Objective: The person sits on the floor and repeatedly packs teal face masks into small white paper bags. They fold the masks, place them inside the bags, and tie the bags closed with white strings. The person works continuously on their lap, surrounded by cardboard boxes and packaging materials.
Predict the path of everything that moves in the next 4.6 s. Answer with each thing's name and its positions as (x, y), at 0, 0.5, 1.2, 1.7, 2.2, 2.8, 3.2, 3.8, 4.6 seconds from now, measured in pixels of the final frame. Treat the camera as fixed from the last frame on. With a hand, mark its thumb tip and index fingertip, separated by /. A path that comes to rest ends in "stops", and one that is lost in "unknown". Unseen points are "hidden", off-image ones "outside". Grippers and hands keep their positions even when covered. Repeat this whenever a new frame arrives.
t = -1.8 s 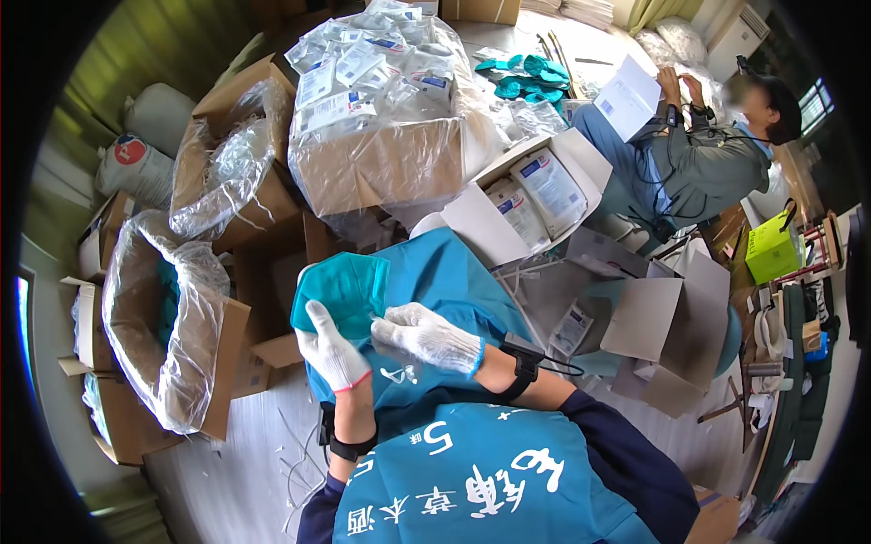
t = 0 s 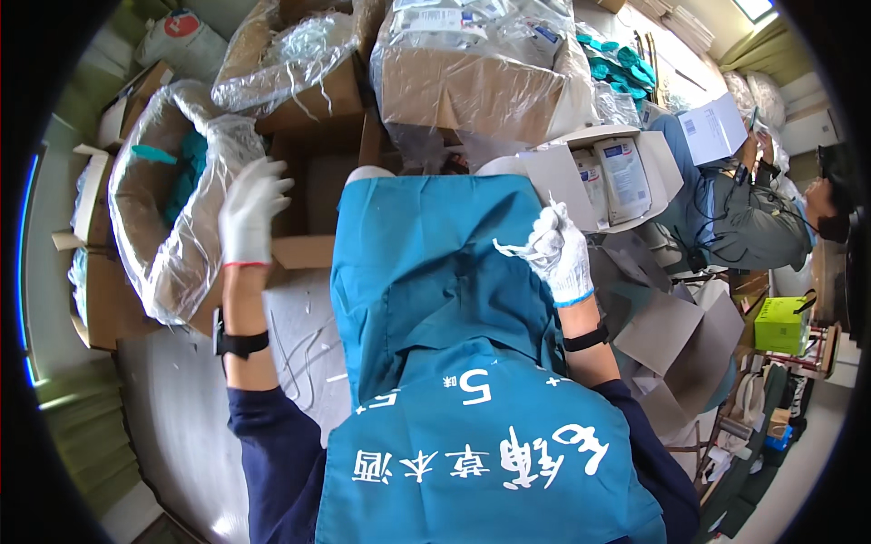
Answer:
white elastic mask straps: (525, 249) (545, 259) (528, 254) (476, 263) (500, 284) (535, 315) (575, 256) (473, 207) hidden
left hand: (264, 185)/(271, 165) (537, 259)/(549, 247) (491, 270)/(485, 297) (463, 291)/(464, 293) (478, 305)/(465, 326) (445, 312)/(436, 339) (333, 241)/(340, 250) (464, 227)/(470, 218) (378, 178)/(369, 167)
right hand: (562, 203)/(558, 221) (584, 196)/(574, 210) (584, 204)/(572, 211) (526, 240)/(534, 205) (480, 312)/(499, 318) (630, 250)/(627, 280) (628, 229)/(625, 264) (488, 210)/(463, 212) (605, 170)/(631, 163)

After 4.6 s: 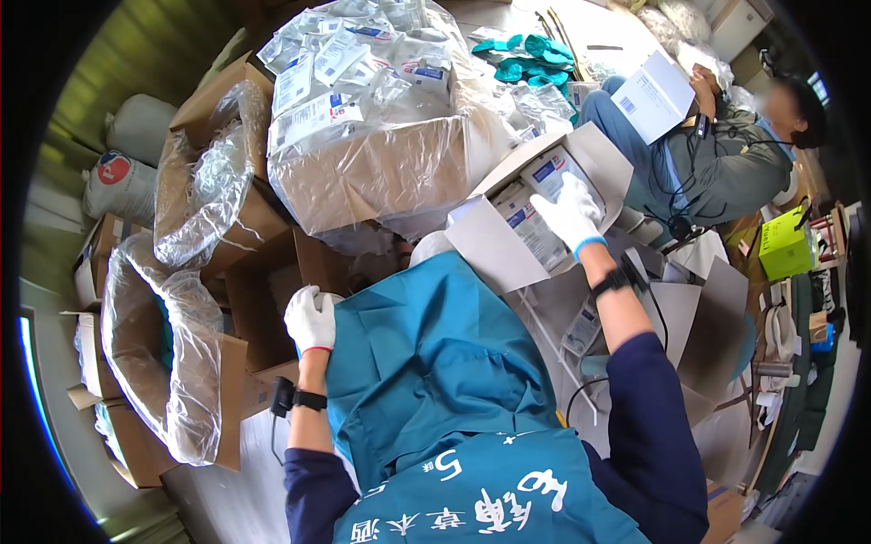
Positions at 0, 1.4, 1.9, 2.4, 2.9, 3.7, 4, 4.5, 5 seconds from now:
white printed mask packet: (562, 184) (425, 412) (446, 408) (419, 488) (371, 387) (386, 387) (352, 397) stops
teal face mask: hidden hidden hidden hidden hidden (264, 380) (288, 372) (350, 352) (361, 371)
white elastic mask straps: hidden hidden hidden hidden hidden (291, 407) (310, 405) (377, 380) (386, 263)
clear plastic wrapper: hidden hidden hidden hidden (427, 411) (463, 398) (457, 397) (447, 393) (437, 390)
left hand: (322, 295)/(311, 286) (399, 383)/(409, 370) (419, 363)/(415, 364) (343, 460)/(342, 442) (292, 350)/(309, 340) (227, 391)/(226, 391) (255, 389)/(246, 381) (315, 350)/(324, 330) (386, 374)/(394, 372)
right hand: (542, 197)/(568, 174) (426, 372)/(428, 350) (427, 347)/(437, 348) (397, 322)/(405, 323) (413, 376)/(407, 359) (421, 367)/(420, 346) (408, 386)/(391, 335) (386, 392)/(385, 406) (403, 240)/(390, 250)

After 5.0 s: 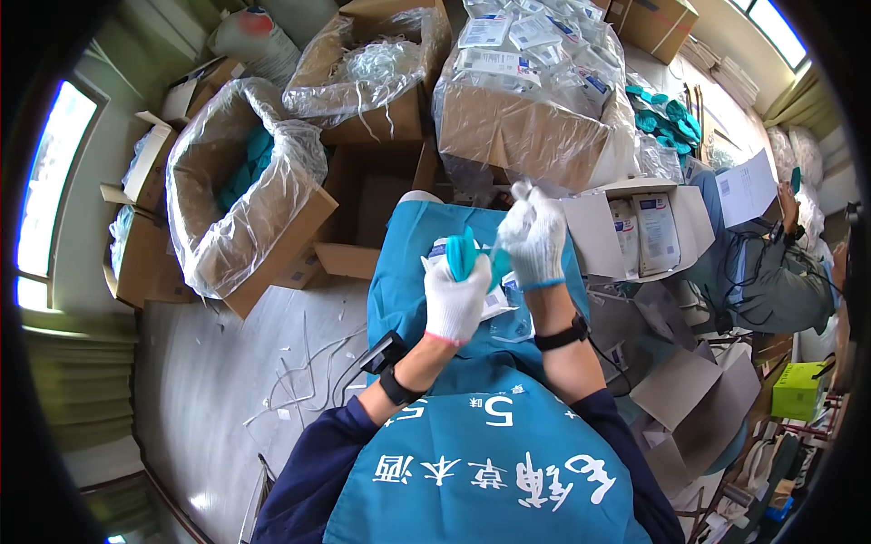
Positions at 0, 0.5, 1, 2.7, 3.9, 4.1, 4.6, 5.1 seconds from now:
teal face mask: (470, 256) (479, 251) (432, 212) (230, 141) hidden hidden hidden hidden
white elastic mask straps: (520, 194) hidden hidden (544, 254) (541, 280) (519, 301) (509, 324) (499, 349)
left hand: (490, 269)/(498, 271) (476, 248)/(497, 269) (402, 203)/(410, 209) (317, 179)/(330, 167) (525, 301)/(517, 320) (510, 307)/(498, 319) (488, 345)/(471, 368) (481, 353)/(464, 378)
right hand: (542, 186)/(531, 185) (505, 242)/(494, 239) (459, 276)/(453, 288) (592, 208)/(574, 213) (598, 216)/(584, 212) (541, 249)/(530, 251) (496, 338)/(506, 371) (530, 331)/(549, 360)

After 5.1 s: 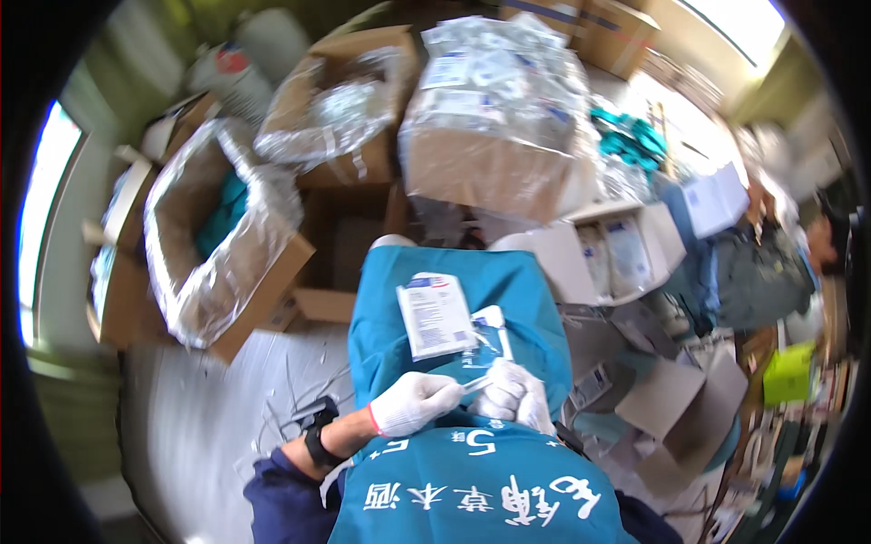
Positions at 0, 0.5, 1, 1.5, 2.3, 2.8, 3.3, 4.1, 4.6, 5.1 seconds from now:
white printed mask packet: (435, 316) (435, 316) (435, 316) (435, 316) (437, 317) (451, 276) (501, 79) hidden hidden hidden
white elastic mask straps: (475, 385) (603, 297) (500, 299) (356, 253) hidden hidden hidden hidden hidden hidden
clear plastic wrapper: (489, 337) (489, 337) (489, 337) (489, 337) (489, 337) (475, 307) (512, 90) hidden hidden hidden
left hand: (458, 390)/(445, 415) (340, 317)/(338, 329) (498, 330)/(497, 305) (375, 264)/(380, 281) (428, 306)/(408, 326) (447, 285)/(466, 302) (415, 265)/(412, 264) (407, 257)/(407, 254) stops
right hand: (503, 365)/(524, 390) (604, 295)/(605, 331) (515, 293)/(485, 295) (500, 318)/(477, 324) (524, 321)/(528, 312) (480, 306)/(481, 281) (537, 109)/(524, 90) (467, 150)/(476, 151) (478, 115)/(482, 120) (609, 238)/(622, 235)

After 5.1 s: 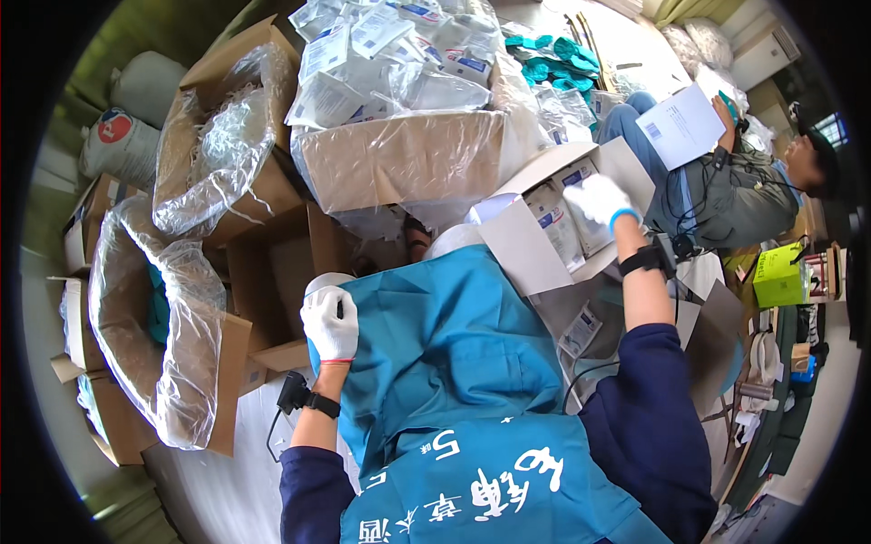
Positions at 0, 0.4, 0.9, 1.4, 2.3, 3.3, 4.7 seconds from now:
white printed mask packet: (585, 201) (579, 198) (480, 267) (451, 376) (503, 429) (433, 365) hidden
teal face mask: hidden hidden hidden hidden (541, 458) (427, 372) (364, 333)
white elastic mask straps: hidden hidden hidden hidden (585, 419) hidden (390, 376)
left hand: (345, 295)/(345, 299) (346, 297)/(346, 300) (484, 297)/(470, 269) (456, 372)/(450, 365) (492, 465)/(503, 468) (412, 386)/(409, 376) (347, 345)/(341, 326)
right hand: (569, 194)/(583, 185) (600, 195)/(605, 198) (487, 342)/(488, 309) (464, 353)/(463, 346) (436, 302)/(443, 309) (470, 358)/(453, 355) (392, 361)/(399, 370)

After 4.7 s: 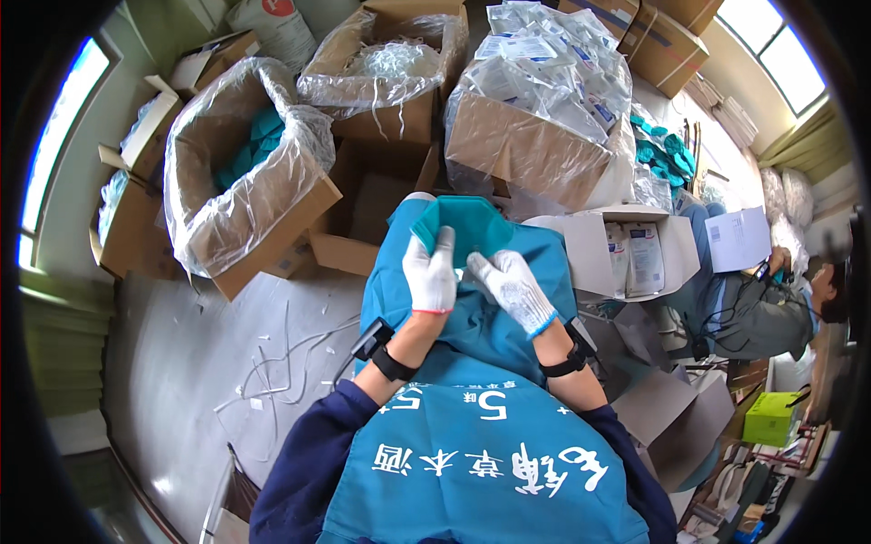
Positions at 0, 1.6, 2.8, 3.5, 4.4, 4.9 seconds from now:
teal face mask: (463, 227) (450, 231) (245, 139) hidden hidden hidden
white elastic mask straps: (460, 273) (460, 293) (504, 254) (529, 284) (532, 294) hidden
left hand: (446, 227)/(447, 213) (427, 218)/(433, 212) (281, 171)/(283, 163) (507, 302)/(526, 283) (495, 311)/(481, 322) (487, 330)/(484, 331)
right hand: (470, 261)/(467, 275) (466, 266)/(459, 274) (517, 240)/(506, 246) (568, 237)/(557, 241) (586, 261)/(612, 248) (478, 323)/(482, 332)

